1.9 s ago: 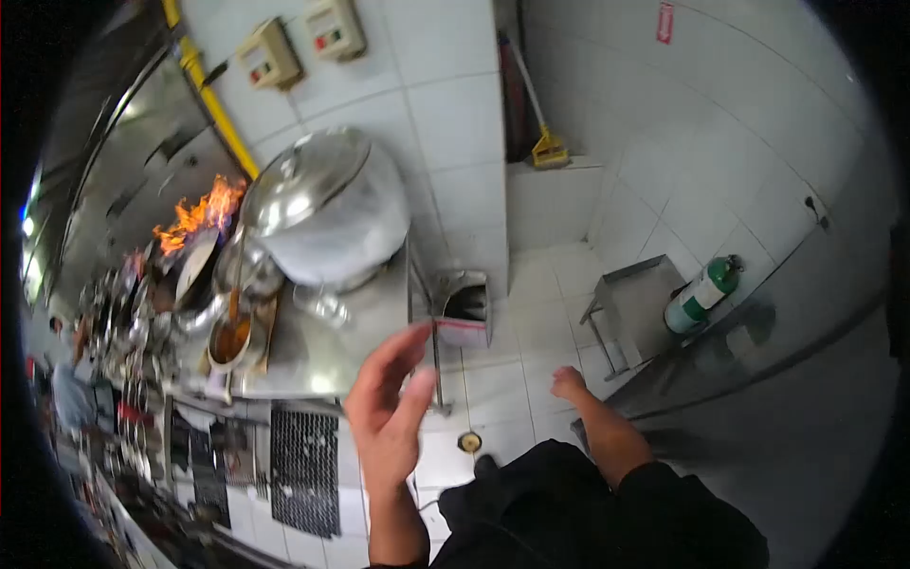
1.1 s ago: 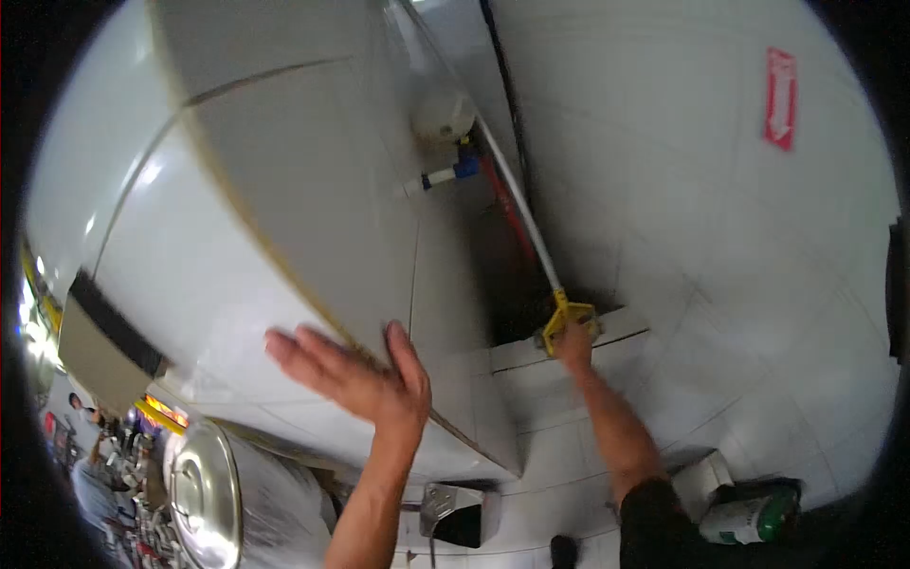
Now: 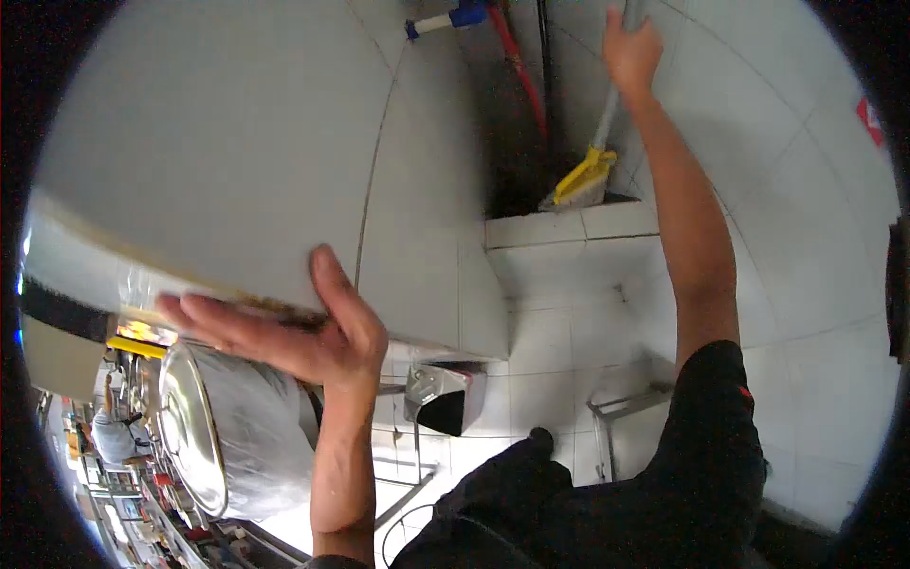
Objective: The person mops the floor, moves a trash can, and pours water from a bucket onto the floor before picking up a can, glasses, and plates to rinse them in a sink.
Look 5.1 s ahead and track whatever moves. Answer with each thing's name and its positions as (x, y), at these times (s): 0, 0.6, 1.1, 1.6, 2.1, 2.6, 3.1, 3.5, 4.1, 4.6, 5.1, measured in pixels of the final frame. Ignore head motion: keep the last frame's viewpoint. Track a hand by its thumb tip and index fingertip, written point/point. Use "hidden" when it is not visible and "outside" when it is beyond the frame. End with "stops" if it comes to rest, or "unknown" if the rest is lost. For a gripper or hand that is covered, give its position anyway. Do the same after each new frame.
string mop with grey handle and yellow clamp: (613, 102) (671, 158) (612, 481) outside outside outside outside outside outside outside outside
left hand: (317, 250)/(177, 296) (323, 264)/(188, 311) outside outside outside outside outside outside outside outside outside

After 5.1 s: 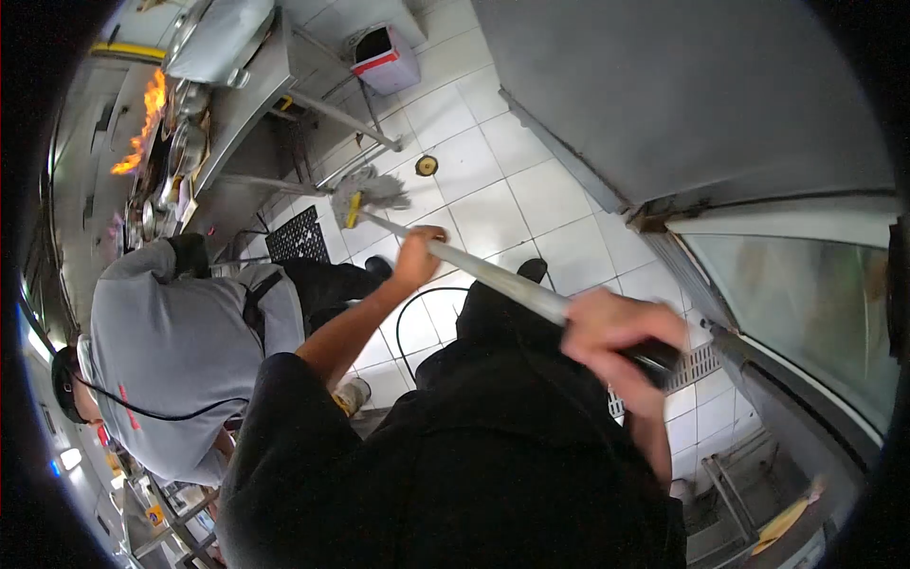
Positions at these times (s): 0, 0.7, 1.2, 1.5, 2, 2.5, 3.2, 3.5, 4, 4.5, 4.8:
string mop with grey handle and yellow clamp: (449, 255) (686, 429) (709, 458) (667, 424) (640, 471) outside outside outside (571, 565) outside outside
left hand: (441, 251)/(444, 240) (688, 404)/(694, 388) (711, 466)/(726, 461) (628, 332)/(639, 307) (644, 435)/(637, 428) (678, 541)/(665, 546) outside outside (585, 525)/(582, 520) outside outside

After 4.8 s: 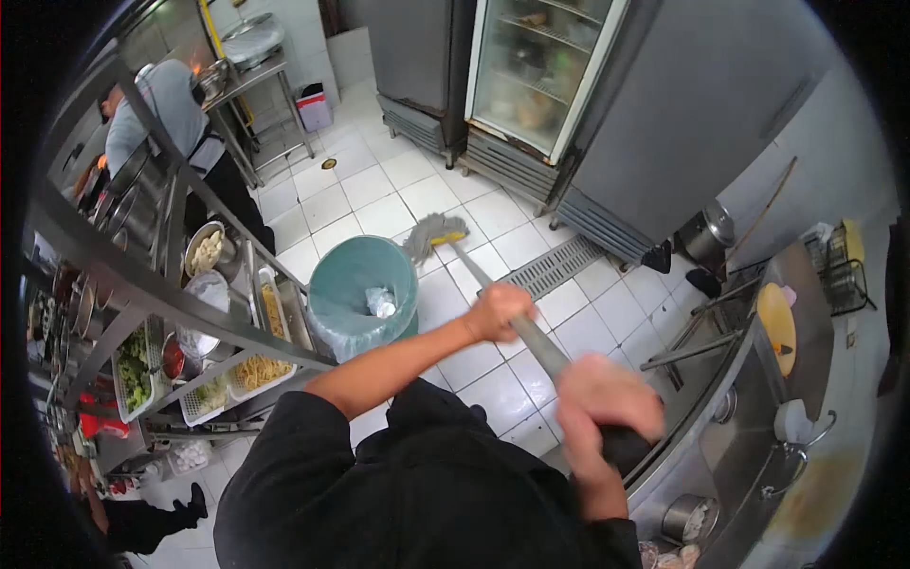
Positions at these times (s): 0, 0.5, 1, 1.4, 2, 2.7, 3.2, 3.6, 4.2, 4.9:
string mop with grey handle and yellow clamp: (482, 279) (411, 312) (356, 407) (444, 312) (388, 498) (434, 337) (369, 527) outside (472, 477) outside
left hand: (532, 316)/(520, 315) (447, 356)/(449, 346) (460, 452)/(463, 451) (463, 348)/(467, 335) (453, 521)/(433, 510) (451, 326)/(458, 304) (376, 559)/(384, 560) outside (476, 473)/(488, 469) outside
right hand: (559, 404)/(573, 407) (419, 448)/(424, 443) outside (389, 410)/(390, 413) outside (387, 397)/(395, 393) outside unknown

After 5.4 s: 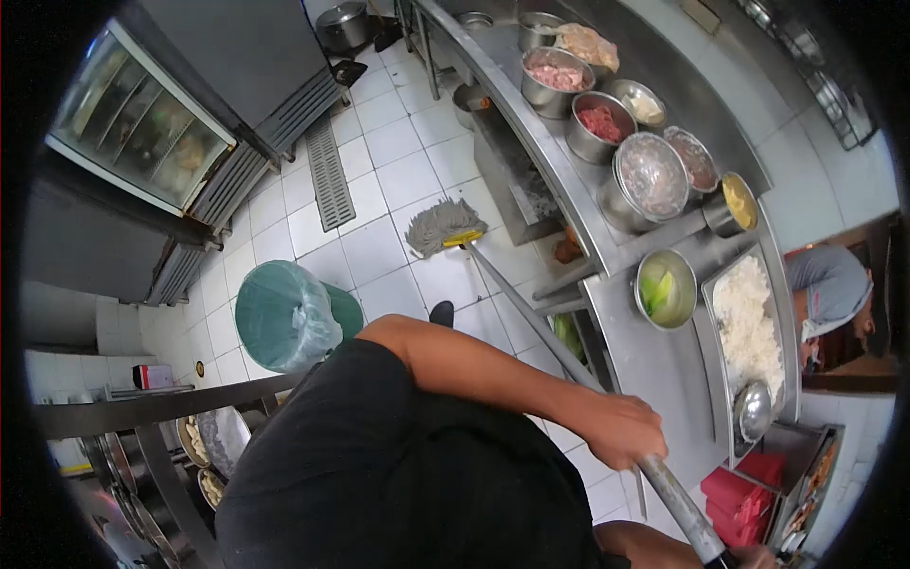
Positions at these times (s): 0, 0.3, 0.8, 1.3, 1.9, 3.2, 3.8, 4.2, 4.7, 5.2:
string mop with grey handle and yellow clamp: (555, 346) (469, 190) (359, 41) (364, 70) (353, 42) (561, 458) (458, 184) (490, 282) (587, 518) (608, 532)
left hand: (626, 456)/(633, 454) (518, 259)/(540, 249) (376, 200)/(365, 174) (425, 123)/(415, 95) (405, 131)/(383, 103) (560, 486)/(569, 488) (469, 223)/(474, 208) (487, 281)/(490, 256) (611, 540)/(620, 538) (623, 516)/(629, 513)

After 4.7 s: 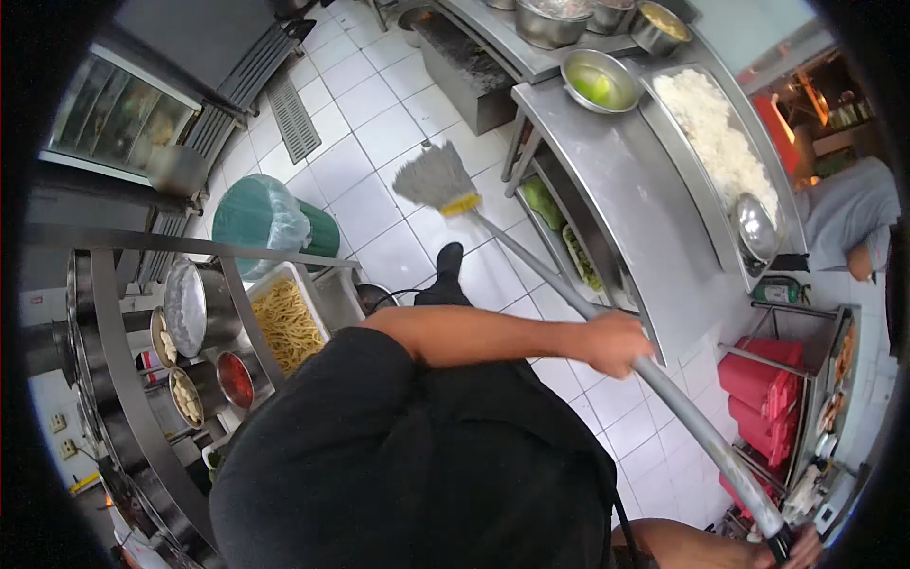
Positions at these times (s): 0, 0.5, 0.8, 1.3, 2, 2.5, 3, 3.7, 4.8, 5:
string mop with grey handle and yellow clamp: (569, 294) (600, 296) (585, 306) (552, 294) (708, 464) (683, 472) (625, 431) (666, 562) (590, 508) (510, 459)
left hand: (621, 357)/(632, 355) (628, 325)/(635, 318) (604, 335)/(614, 326) (494, 270)/(495, 254) (717, 474)/(719, 474) (655, 433)/(670, 424) (598, 365)/(595, 362) (716, 516)/(700, 522) (577, 424)/(570, 426) (542, 406)/(531, 402)

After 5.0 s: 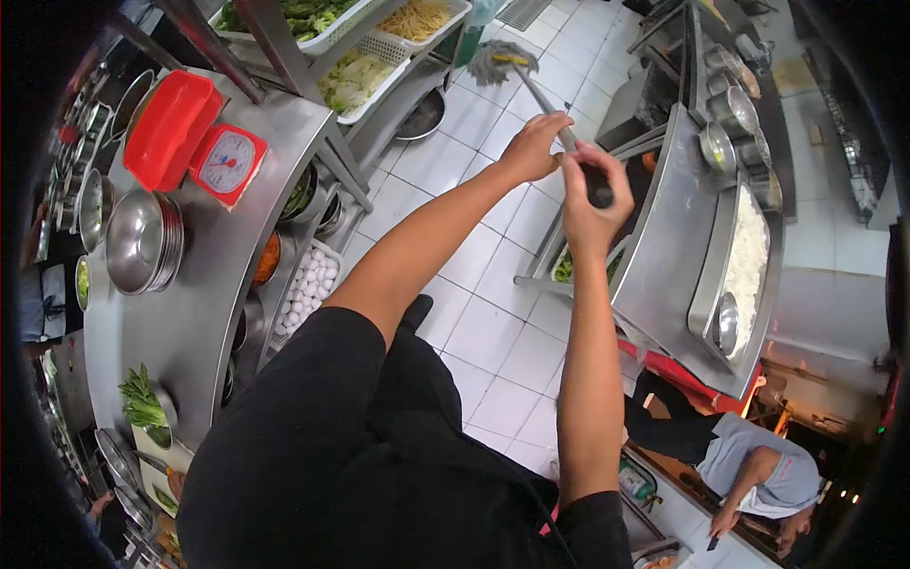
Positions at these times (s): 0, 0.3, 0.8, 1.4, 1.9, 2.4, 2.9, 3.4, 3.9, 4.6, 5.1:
string mop with grey handle and yellow clamp: (545, 104) (533, 153) (536, 465) (551, 556) (562, 421) (472, 460) (560, 538) (575, 556) (499, 523) (485, 556) (506, 532)
left hand: (558, 156)/(571, 129) (540, 228)/(559, 195) (563, 460)/(563, 452) (564, 489)/(565, 485) (614, 447)/(598, 439) (539, 498)/(534, 486) outside outside (525, 523)/(528, 520) (538, 543)/(534, 541) (511, 457)/(516, 452)
right hand: (575, 167)/(584, 161) (543, 251)/(556, 244) outside outside unknown

